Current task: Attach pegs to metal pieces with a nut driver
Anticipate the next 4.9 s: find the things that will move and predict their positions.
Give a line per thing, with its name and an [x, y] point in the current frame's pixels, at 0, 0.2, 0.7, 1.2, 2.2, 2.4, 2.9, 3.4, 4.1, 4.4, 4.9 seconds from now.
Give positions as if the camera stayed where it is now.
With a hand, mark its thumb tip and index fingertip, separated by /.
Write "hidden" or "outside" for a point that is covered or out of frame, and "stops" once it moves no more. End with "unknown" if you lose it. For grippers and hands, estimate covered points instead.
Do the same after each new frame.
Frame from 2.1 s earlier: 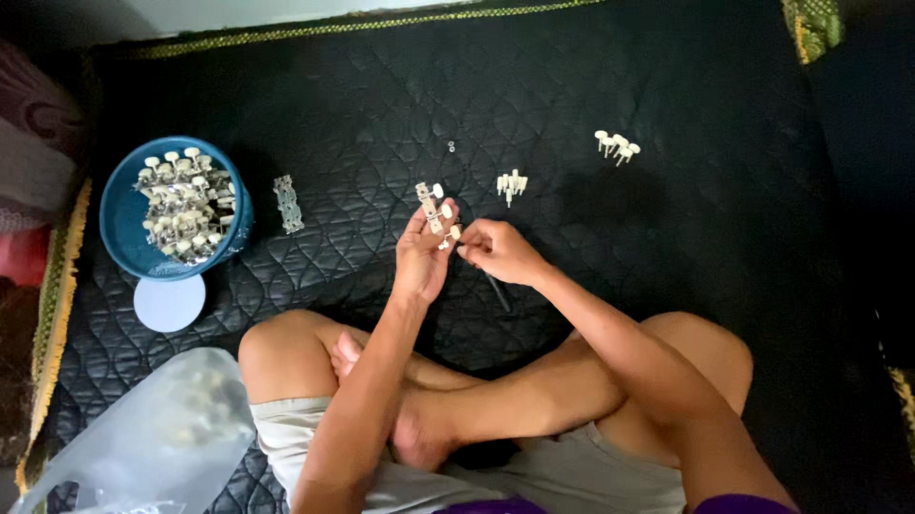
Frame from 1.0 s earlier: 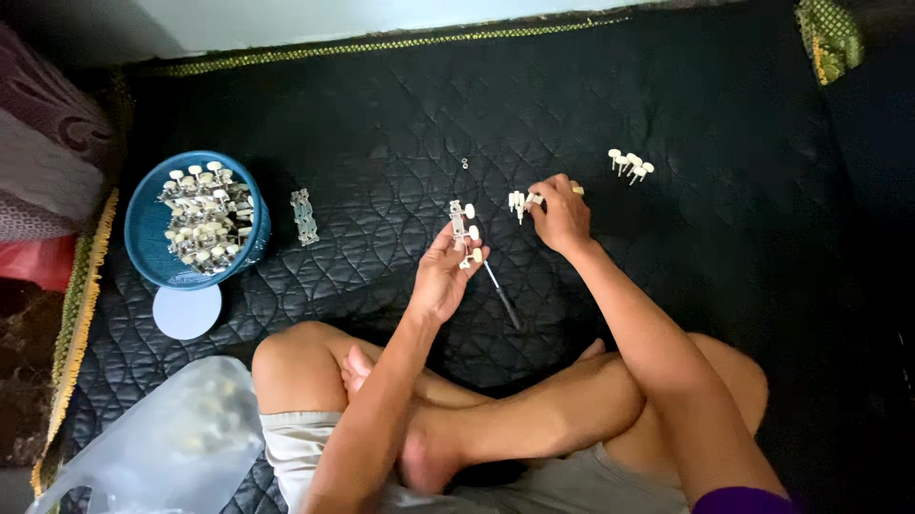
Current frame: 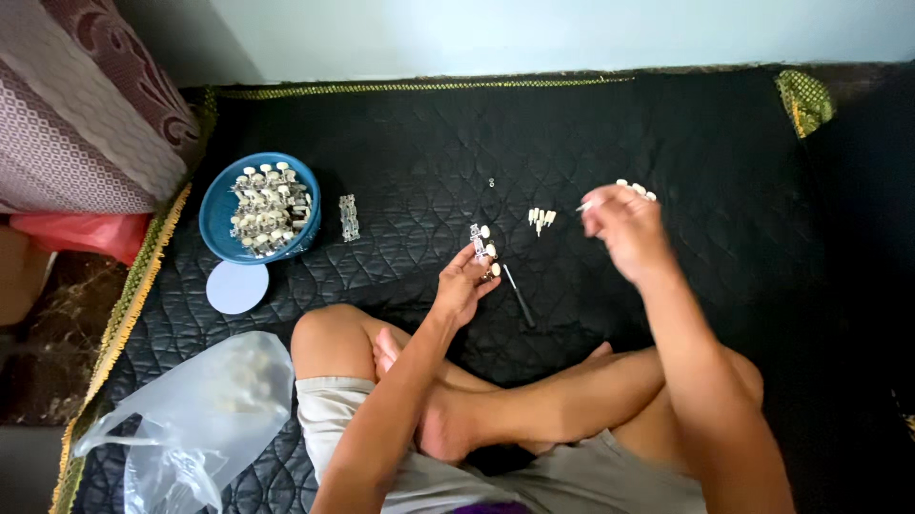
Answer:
metal tuner plate with three cream knobs: [482, 250] [475, 249] [488, 259] [495, 255] [500, 257] [493, 253] [492, 254] [485, 266] [480, 328] [488, 313] [493, 304]
white tuner post with metal shaft: [585, 207] [524, 257] [514, 271] hidden hidden hidden hidden hidden hidden hidden hidden
left hand: [487, 260]/[481, 243] [479, 261]/[473, 242] [493, 272]/[488, 256] [497, 267]/[494, 249] [500, 268]/[496, 252] [493, 264]/[489, 248] [496, 264]/[489, 251] [498, 275]/[482, 268] [503, 329]/[501, 326] [497, 317]/[492, 317] [508, 306]/[500, 315]
right hand: [591, 203]/[586, 197] [528, 255]/[526, 251] [517, 271]/[512, 265] [511, 272]/[504, 265] [510, 274]/[503, 266] [509, 280]/[501, 265] [500, 281]/[500, 264] [511, 284]/[509, 275] [508, 325]/[497, 315] [504, 311]/[493, 307] [505, 295]/[498, 293]

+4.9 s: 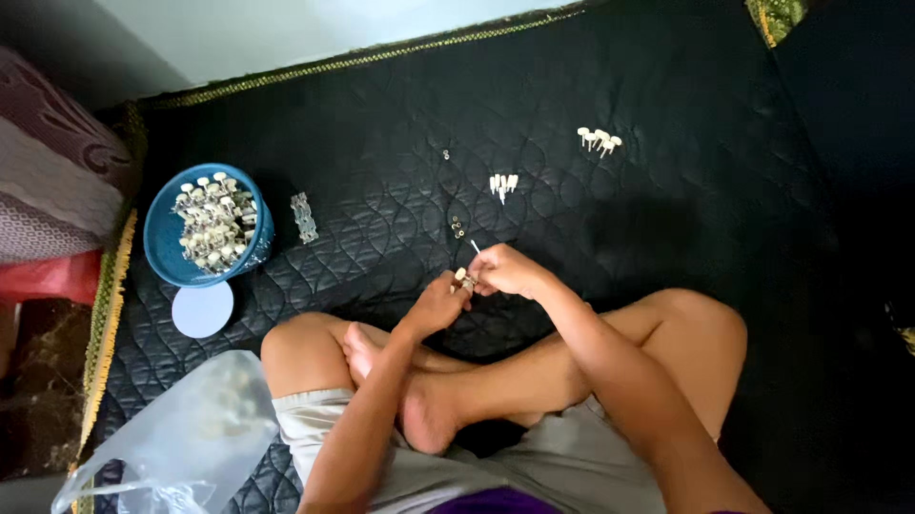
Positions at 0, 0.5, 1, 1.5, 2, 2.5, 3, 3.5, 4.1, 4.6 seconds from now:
metal tuner plate with three cream knobs: [463, 287] [463, 276] [462, 287] [451, 264] [429, 238] [433, 242] [434, 245] [447, 253] [449, 258] [451, 262]
left hand: [475, 289]/[470, 298] [472, 277]/[469, 284] [469, 275]/[469, 280] [451, 255]/[457, 264] [428, 232]/[431, 233] [430, 232]/[433, 233] [435, 238]/[441, 248] [450, 245]/[452, 249] [454, 248]/[459, 261] [458, 252]/[463, 260]
right hand: [476, 275]/[469, 274] [481, 261]/[471, 269] [474, 260]/[466, 258] [481, 236]/[478, 231] [455, 158]/[454, 155] [444, 161]/[451, 162] [478, 161]/[474, 153] [466, 245]/[461, 236] [460, 243]/[449, 244] [461, 244]/[448, 245]

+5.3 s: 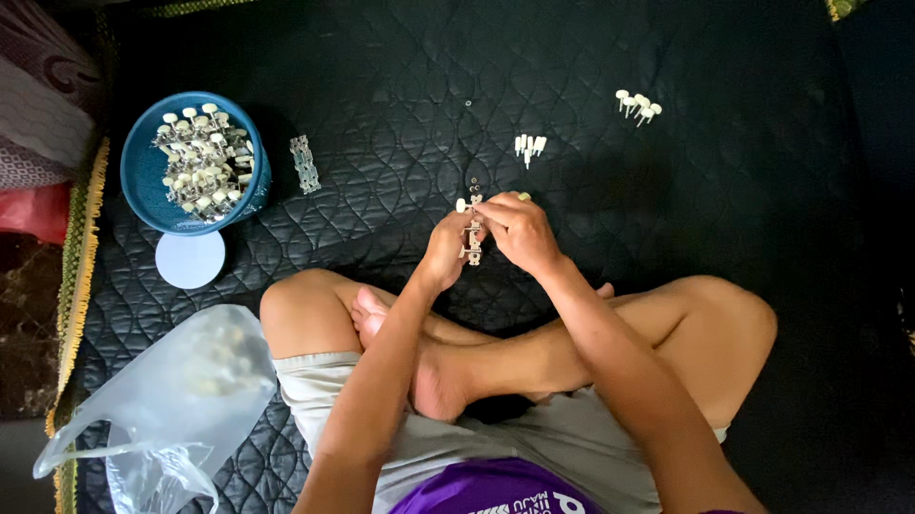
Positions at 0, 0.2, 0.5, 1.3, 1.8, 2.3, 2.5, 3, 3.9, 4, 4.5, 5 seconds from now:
nut driver with black handle: hidden hidden hidden [526, 207] [515, 217] stops
right hand: [483, 212]/[469, 208] [482, 214]/[472, 206] [481, 214]/[471, 205] [533, 225]/[532, 210] [520, 221]/[513, 216] [516, 220]/[510, 222] stops

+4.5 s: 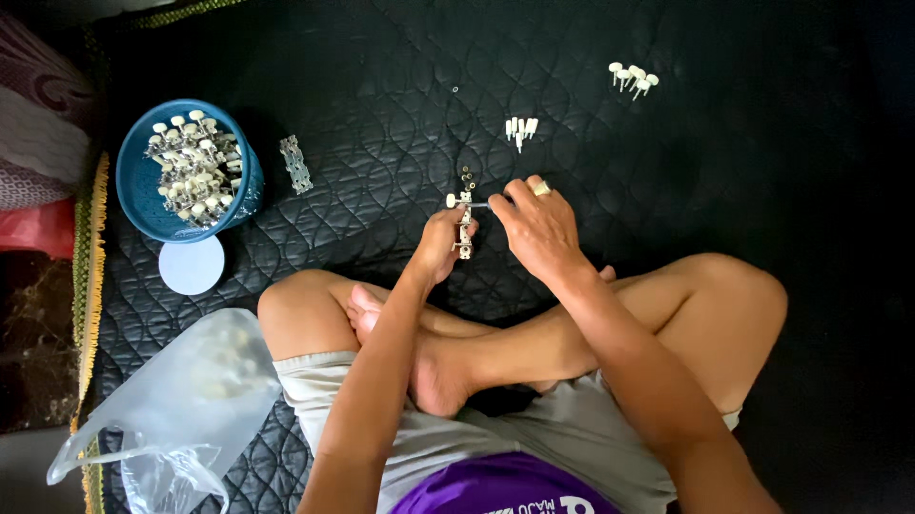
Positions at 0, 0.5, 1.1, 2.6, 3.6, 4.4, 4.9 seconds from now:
metal tuner plate with three cream knobs: [465, 226] [458, 216] [451, 206] stops
left hand: [464, 205]/[471, 218] [457, 208]/[460, 212] [451, 210]/[450, 198] [451, 208]/[440, 197] stops
right hand: [508, 206]/[498, 206] [504, 209]/[493, 208] [493, 225]/[498, 206] [505, 215]/[505, 204] [493, 225]/[502, 206] [496, 223]/[501, 201] [502, 217]/[503, 202]

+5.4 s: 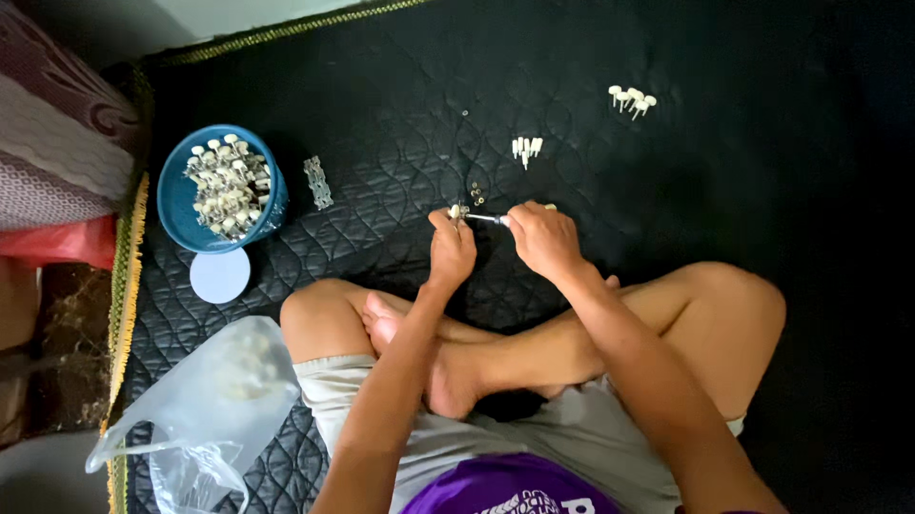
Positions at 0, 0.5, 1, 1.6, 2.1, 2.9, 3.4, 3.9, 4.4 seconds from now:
right hand: [512, 223]/[513, 223] [502, 232]/[506, 219] [502, 232]/[512, 233] [499, 238]/[507, 236] [501, 237]/[506, 238] [500, 239]/[505, 233] [497, 240]/[502, 235] [498, 238]/[500, 242] [514, 238]/[511, 231]

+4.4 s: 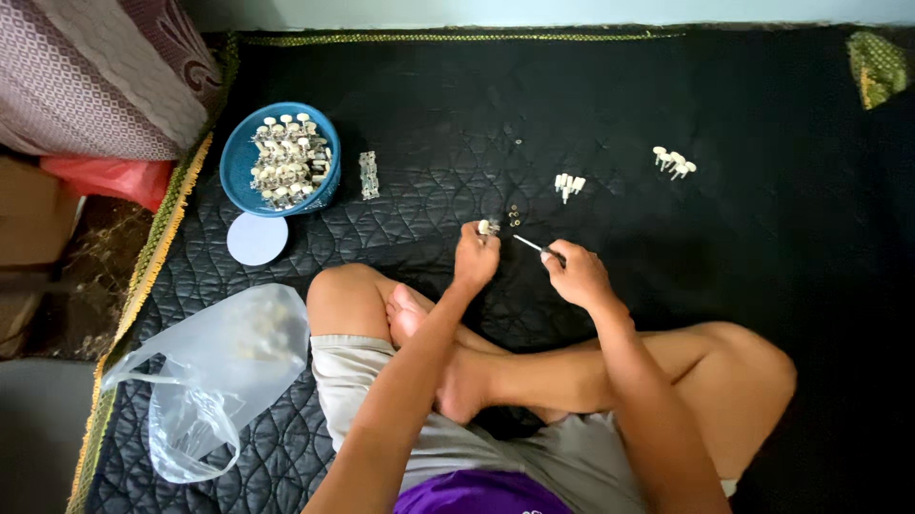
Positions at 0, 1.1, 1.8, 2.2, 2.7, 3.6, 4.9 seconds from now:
metal tuner plate with three cream knobs: [488, 231] [510, 276] [524, 240] [524, 243] [507, 241] [505, 244] [478, 244]
left hand: [491, 238]/[480, 227] [512, 248]/[519, 281] [505, 241]/[507, 234] [501, 237]/[505, 230] [508, 234]/[511, 231] [512, 250]/[505, 241] [480, 252]/[474, 234]
right hand: [547, 260]/[544, 254] [526, 255]/[519, 247] [545, 235]/[545, 232] [544, 236]/[542, 230] [525, 252]/[527, 245] [516, 270]/[510, 258] [513, 285]/[508, 284]

